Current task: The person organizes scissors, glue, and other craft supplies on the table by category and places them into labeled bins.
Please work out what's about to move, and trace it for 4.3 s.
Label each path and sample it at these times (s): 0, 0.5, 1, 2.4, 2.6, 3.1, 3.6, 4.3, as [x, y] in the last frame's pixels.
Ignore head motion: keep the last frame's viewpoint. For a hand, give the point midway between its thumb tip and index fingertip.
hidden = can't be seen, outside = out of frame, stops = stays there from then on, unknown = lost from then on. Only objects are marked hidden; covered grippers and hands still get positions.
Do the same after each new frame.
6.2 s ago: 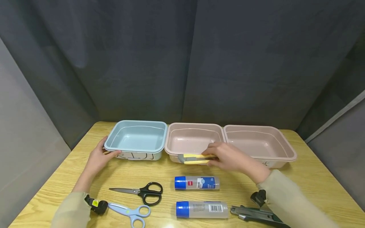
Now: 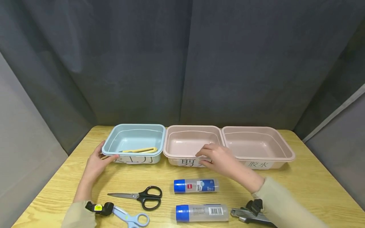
green and black utility knife: [259, 217] [259, 217] [259, 217] [258, 213] [254, 204] [242, 185] [225, 171] [203, 158]

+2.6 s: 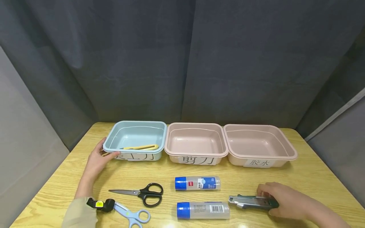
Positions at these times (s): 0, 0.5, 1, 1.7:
green and black utility knife: [255, 203] [244, 184] [226, 169] [205, 156]
right hand: [266, 204] [254, 184] [238, 170] [219, 155]

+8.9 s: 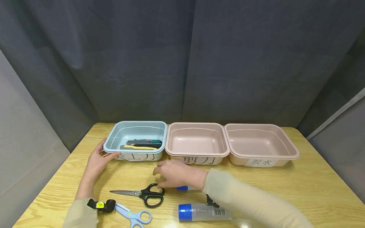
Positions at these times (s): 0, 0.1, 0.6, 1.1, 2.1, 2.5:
black-handled scissors: [141, 194] [141, 194] [141, 194] [141, 191] [150, 182] [159, 172]

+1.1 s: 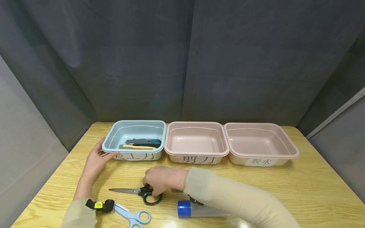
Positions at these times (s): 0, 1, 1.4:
black-handled scissors: [140, 191] [149, 182] [159, 172]
right hand: [159, 189] [167, 179] [172, 171]

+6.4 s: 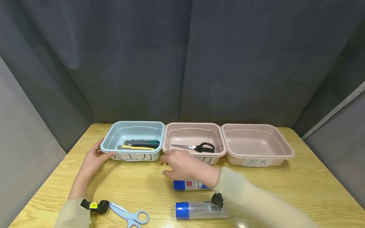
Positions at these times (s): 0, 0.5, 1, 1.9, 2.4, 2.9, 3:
light blue scissors: [128, 216] [128, 216] [128, 216] [132, 211] [145, 198] [159, 176] [162, 170]
right hand: [168, 168] [154, 189] [145, 209] [147, 213] [156, 194] [173, 173] [175, 170]

